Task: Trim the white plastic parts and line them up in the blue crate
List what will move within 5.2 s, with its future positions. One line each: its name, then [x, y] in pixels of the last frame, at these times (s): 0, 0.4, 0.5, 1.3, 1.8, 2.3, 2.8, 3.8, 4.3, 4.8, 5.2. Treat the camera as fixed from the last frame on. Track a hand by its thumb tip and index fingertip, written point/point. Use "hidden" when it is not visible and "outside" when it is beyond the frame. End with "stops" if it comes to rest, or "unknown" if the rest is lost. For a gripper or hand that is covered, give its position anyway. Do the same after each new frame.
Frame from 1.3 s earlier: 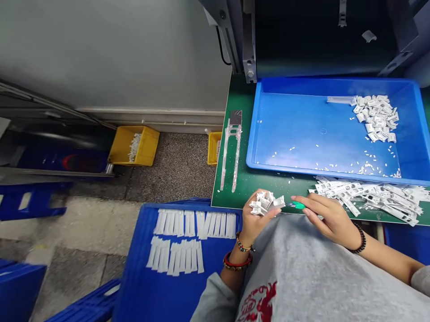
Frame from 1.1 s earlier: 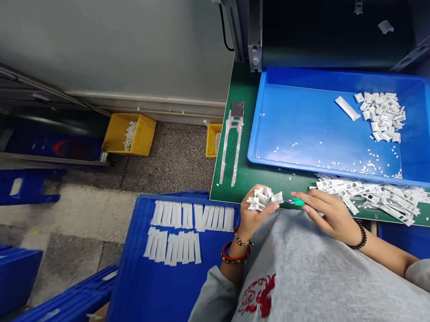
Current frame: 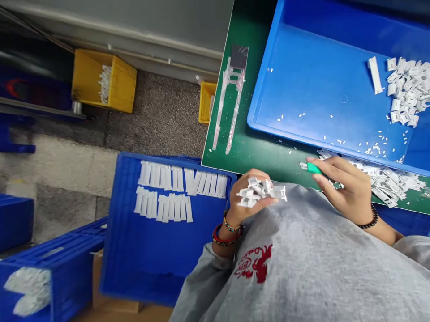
green-handled cutters: [312, 167] [298, 177] [305, 164] [302, 185] [300, 178] [303, 155] [293, 162] [300, 155] [288, 147] [296, 154] [299, 168]
bunch of white plastic parts: [259, 191] [257, 191] [260, 194] [265, 184] [262, 172] [247, 167] [256, 169] [258, 162] [241, 146] [262, 157] [264, 168]
white plastic strip: hidden hidden hidden hidden hidden [279, 158] [283, 158] [284, 158] [276, 144] [284, 144] [284, 144]
left hand: [279, 200]/[271, 188] [279, 198]/[271, 188] [280, 198]/[272, 188] [283, 193]/[274, 184] [277, 177]/[267, 169] [260, 165]/[257, 164] [270, 171]/[259, 167] [271, 158]/[265, 158] [253, 140]/[243, 141] [272, 163]/[261, 154] [277, 176]/[261, 169]
right hand: [314, 177]/[304, 162] [307, 184]/[295, 172] [311, 176]/[298, 167] [290, 192]/[303, 191] [288, 183]/[291, 182] [291, 155]/[288, 155] [289, 166]/[286, 162] [292, 160]/[289, 153] [284, 151]/[286, 144] [293, 158]/[285, 149] [298, 172]/[288, 167]

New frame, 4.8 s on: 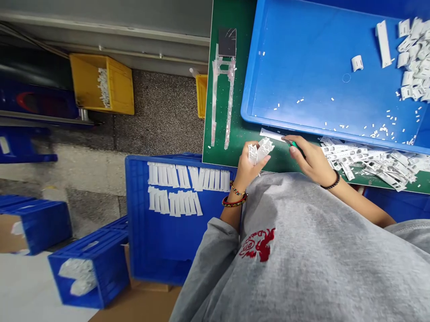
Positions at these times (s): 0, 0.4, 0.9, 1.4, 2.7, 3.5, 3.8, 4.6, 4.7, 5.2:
green-handled cutters: [294, 145] [295, 160] [294, 166] [291, 160] [310, 158] [293, 157] [299, 161] [299, 152] [302, 152] [295, 166]
bunch of white plastic parts: [259, 150] [261, 162] [259, 170] [259, 174] [243, 156] [263, 165] [264, 167] [267, 173] [268, 171] [269, 169]
white plastic strip: hidden hidden hidden hidden [283, 157] [278, 150] stops
left hand: [269, 156]/[259, 147] [273, 170]/[258, 163] [275, 176]/[255, 172] [276, 181]/[257, 176] [252, 152]/[257, 155] [273, 170]/[270, 169] [274, 172]/[273, 168] [278, 178]/[277, 169] [277, 177]/[277, 168] [277, 175]/[277, 165]
right hand: [290, 149]/[282, 141] [293, 164]/[284, 160] [291, 173]/[286, 167] [293, 168]/[288, 160] [294, 159]/[295, 154] [295, 161]/[279, 153] [295, 166]/[285, 158] [296, 160]/[294, 155] [301, 157]/[295, 156] [287, 170]/[293, 168]

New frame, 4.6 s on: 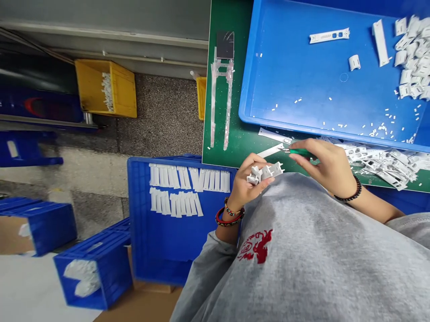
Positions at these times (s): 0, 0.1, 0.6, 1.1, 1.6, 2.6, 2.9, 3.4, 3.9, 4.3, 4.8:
green-handled cutters: [296, 152] [298, 152] [292, 166] [293, 167] [294, 168] [290, 151] [288, 155] [289, 156] [293, 156] [301, 145] [292, 164]
bunch of white plastic parts: [264, 173] [265, 171] [266, 169] [266, 170] [267, 169] [261, 148] [264, 155] [263, 159] [264, 162] [267, 163] [268, 163]
left hand: [275, 178]/[274, 169] [274, 177]/[274, 168] [274, 175]/[274, 165] [275, 176]/[275, 167] [275, 175]/[274, 166] [268, 151]/[270, 140] [275, 160]/[274, 137] [276, 163]/[261, 158] [276, 165]/[259, 161] [279, 168]/[263, 163] [280, 167]/[267, 163]
right hand: [292, 159]/[291, 155] [297, 157]/[292, 156] [283, 170]/[290, 168] [283, 173]/[292, 175] [283, 168]/[292, 174] [287, 155]/[280, 150] [291, 158]/[276, 150] [288, 162]/[283, 157] [292, 161]/[286, 155] [299, 149]/[292, 147] [281, 163]/[289, 170]

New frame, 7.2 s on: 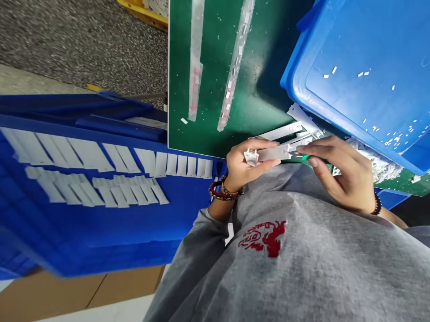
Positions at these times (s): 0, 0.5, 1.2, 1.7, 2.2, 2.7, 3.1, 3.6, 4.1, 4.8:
green-handled cutters: [304, 158] [297, 155] [305, 156] [299, 167] [319, 155] [332, 167] [310, 174] [315, 180] [338, 169] [320, 196]
bunch of white plastic parts: [251, 157] [244, 156] [246, 158] [248, 159] [238, 153] [273, 161] [273, 166] [280, 174] [287, 193] [288, 188]
white plastic strip: [274, 153] [268, 155] [270, 156] [271, 156] [261, 138] [258, 107] stops
left hand: [279, 164]/[274, 148] [274, 165]/[270, 150] [276, 167]/[273, 151] [276, 169]/[273, 151] [263, 153]/[265, 127] [296, 166]/[285, 156] [282, 167]/[276, 172] [289, 174]/[282, 181] [293, 181]/[285, 188] [300, 180]/[287, 184]
right hand: [311, 162]/[292, 156] [297, 163]/[286, 155] [307, 157]/[294, 144] [282, 165]/[293, 166] [305, 160]/[305, 161] [313, 170]/[298, 149] [297, 177]/[287, 170] [305, 179]/[300, 175] [315, 177]/[316, 173] [308, 199]/[302, 191]

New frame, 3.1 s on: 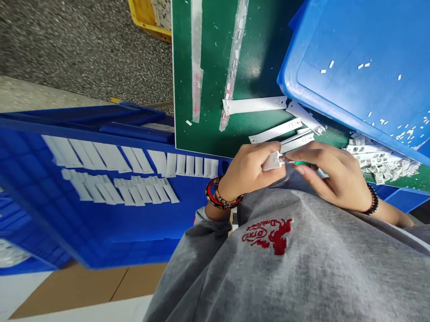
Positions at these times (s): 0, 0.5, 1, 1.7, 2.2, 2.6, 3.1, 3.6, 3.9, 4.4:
green-handled cutters: [301, 164] [304, 168] [324, 156] [308, 183] [315, 172] [322, 158] [321, 159] [321, 159] [321, 159] hidden
bunch of white plastic parts: [272, 162] [279, 169] [285, 187] [286, 182] [290, 169] [265, 139] [281, 131] [271, 133] [273, 152] [303, 152]
white plastic strip: [306, 117] [306, 117] [306, 117] [306, 117] [306, 117] [306, 117] [302, 123] [316, 129] [340, 148] hidden
left hand: [281, 162]/[275, 167] [288, 168]/[281, 176] [291, 175]/[284, 182] [298, 174]/[286, 178] [296, 163]/[286, 168] [279, 132]/[267, 120] [291, 148]/[282, 102] [281, 135]/[291, 121] [282, 154]/[275, 150] [301, 138]/[300, 135]
right hand: [295, 171]/[285, 164] [302, 172]/[296, 167] [312, 170]/[309, 164] [303, 190]/[300, 185] [296, 178]/[302, 178] [308, 173]/[303, 159] [307, 139]/[307, 123] [321, 139]/[318, 128] [347, 156]/[364, 140] [327, 177]/[303, 133]

